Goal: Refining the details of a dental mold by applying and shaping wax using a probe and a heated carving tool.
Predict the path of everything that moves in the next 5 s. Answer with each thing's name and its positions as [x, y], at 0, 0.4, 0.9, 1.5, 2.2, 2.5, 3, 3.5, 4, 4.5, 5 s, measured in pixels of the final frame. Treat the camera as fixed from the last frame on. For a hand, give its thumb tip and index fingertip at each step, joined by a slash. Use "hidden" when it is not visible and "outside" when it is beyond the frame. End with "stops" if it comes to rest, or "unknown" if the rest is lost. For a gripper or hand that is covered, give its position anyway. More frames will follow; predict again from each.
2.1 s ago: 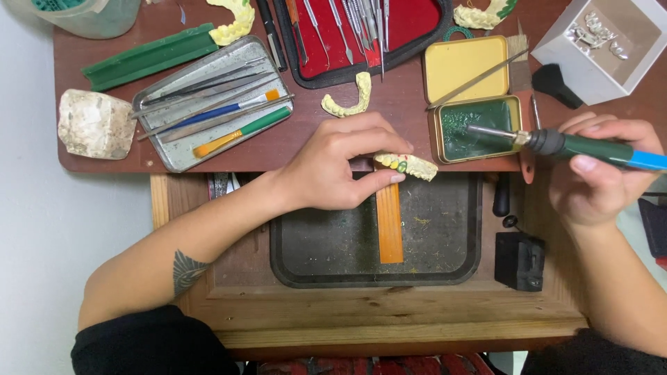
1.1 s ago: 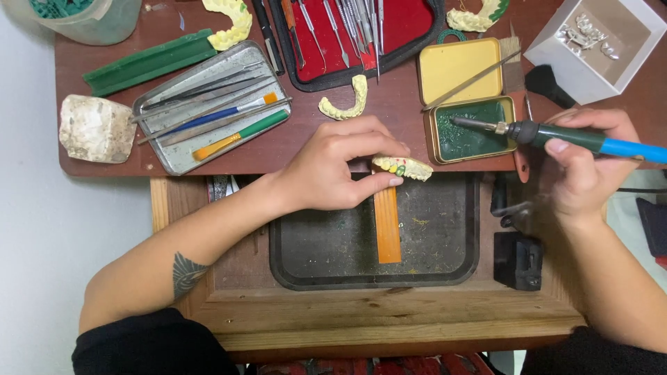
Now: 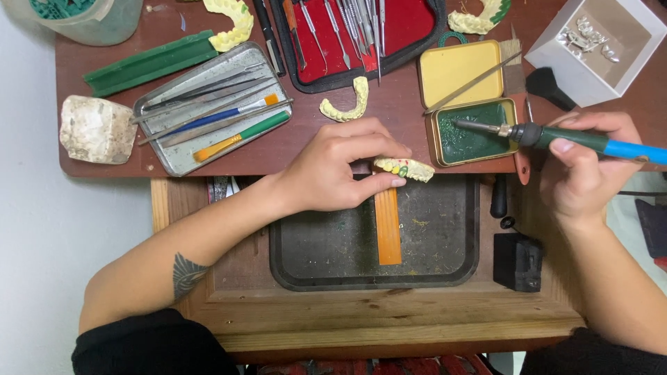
green and blue soldering iron: [567, 140] [568, 163] [536, 183] stops
right hand: [558, 143]/[574, 130] [552, 173]/[571, 150] [515, 197]/[528, 168] [511, 197]/[527, 169] [513, 197]/[528, 168] [513, 198]/[528, 168] [514, 198]/[529, 169] [515, 196]/[534, 168] stops

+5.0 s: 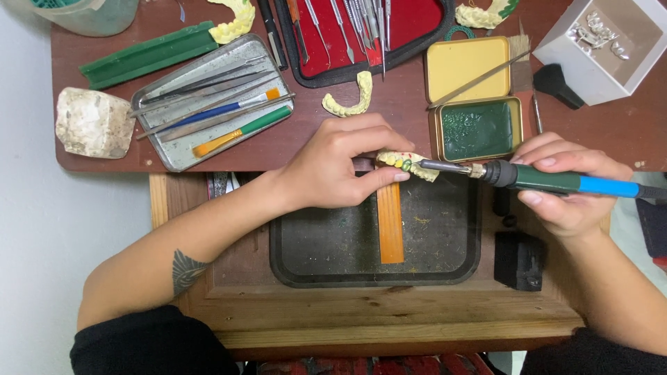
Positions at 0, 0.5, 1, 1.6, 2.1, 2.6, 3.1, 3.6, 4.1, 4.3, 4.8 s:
green and blue soldering iron: [544, 179] [542, 181] [540, 181] [567, 170] [572, 145] [570, 144] [573, 145] [571, 169] [540, 185] stops
right hand: [521, 195]/[540, 167] [516, 198]/[535, 169] [515, 199]/[533, 171] [552, 184]/[569, 157] [563, 149]/[579, 134] [558, 146]/[576, 134] [563, 149]/[579, 136] [555, 179]/[574, 156] [514, 199]/[532, 172] stops

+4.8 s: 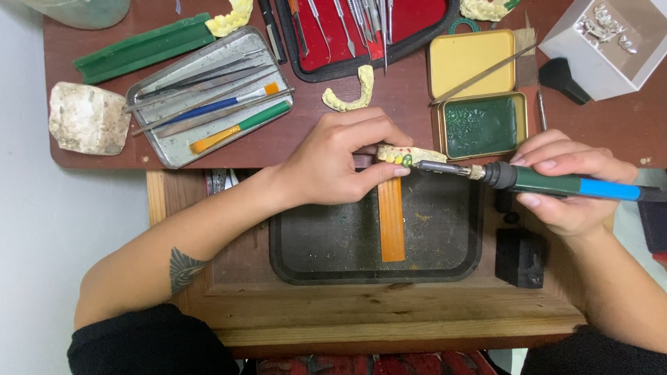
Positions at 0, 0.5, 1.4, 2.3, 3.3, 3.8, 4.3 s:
green and blue soldering iron: [543, 181] [543, 181] [584, 154] [576, 144] [580, 146] [550, 183] [545, 182]
right hand: [516, 197]/[536, 169] [515, 196]/[536, 171] [573, 163]/[592, 143] [565, 143]/[584, 131] [574, 148]/[593, 136] [527, 195]/[546, 170] [519, 195]/[540, 169]

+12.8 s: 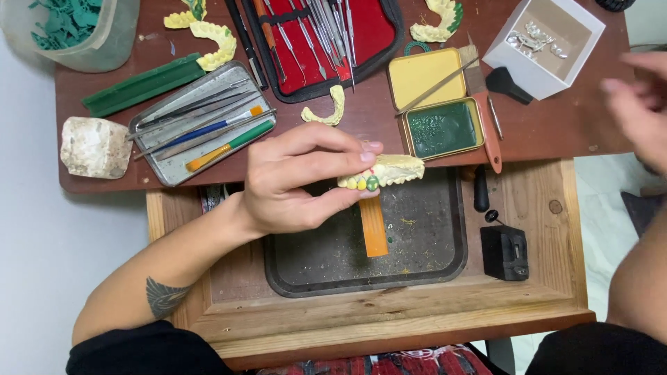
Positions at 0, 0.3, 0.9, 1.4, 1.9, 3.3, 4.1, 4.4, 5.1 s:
yellow dental cast with a green wax tooth: [384, 171] [382, 183] [376, 173] [358, 161] [351, 161] stops
long metal wax carving tool: [437, 86] [428, 88] [472, 89] [447, 223] [428, 245] [429, 243] [427, 245] [424, 250] [419, 266]
left hand: [369, 184]/[367, 161] [368, 201]/[361, 173] [371, 195]/[362, 164] [343, 191]/[345, 158] [343, 188]/[337, 171] [340, 173]/[343, 166] stops
right hand: [609, 83]/[621, 57] [484, 75]/[457, 60] [511, 40]/[514, 43] [417, 223]/[432, 211] [398, 226]/[419, 222] [390, 222]/[405, 222] [391, 224]/[400, 225] [387, 222]/[399, 223] [389, 235]/[389, 202]

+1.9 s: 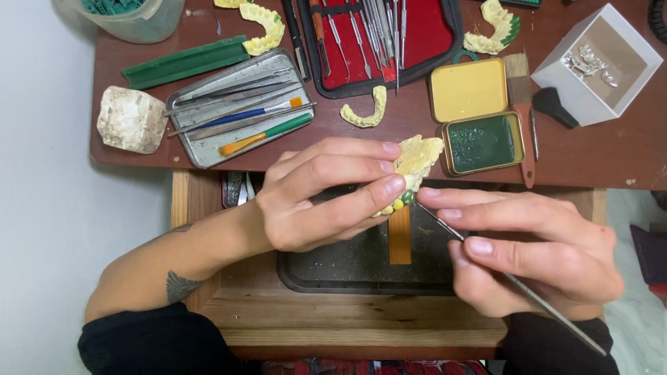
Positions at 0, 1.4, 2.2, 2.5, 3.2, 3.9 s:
long metal wax carving tool: [510, 276] [502, 272] [497, 273] [493, 278] [487, 294] [500, 264]
left hand: [395, 198]/[397, 181] [394, 182]/[400, 175] stops
right hand: [445, 242]/[473, 243] [436, 237]/[453, 239] [436, 239]/[448, 242] [431, 237]/[447, 240] [430, 250]/[437, 216] [436, 228]/[453, 236]

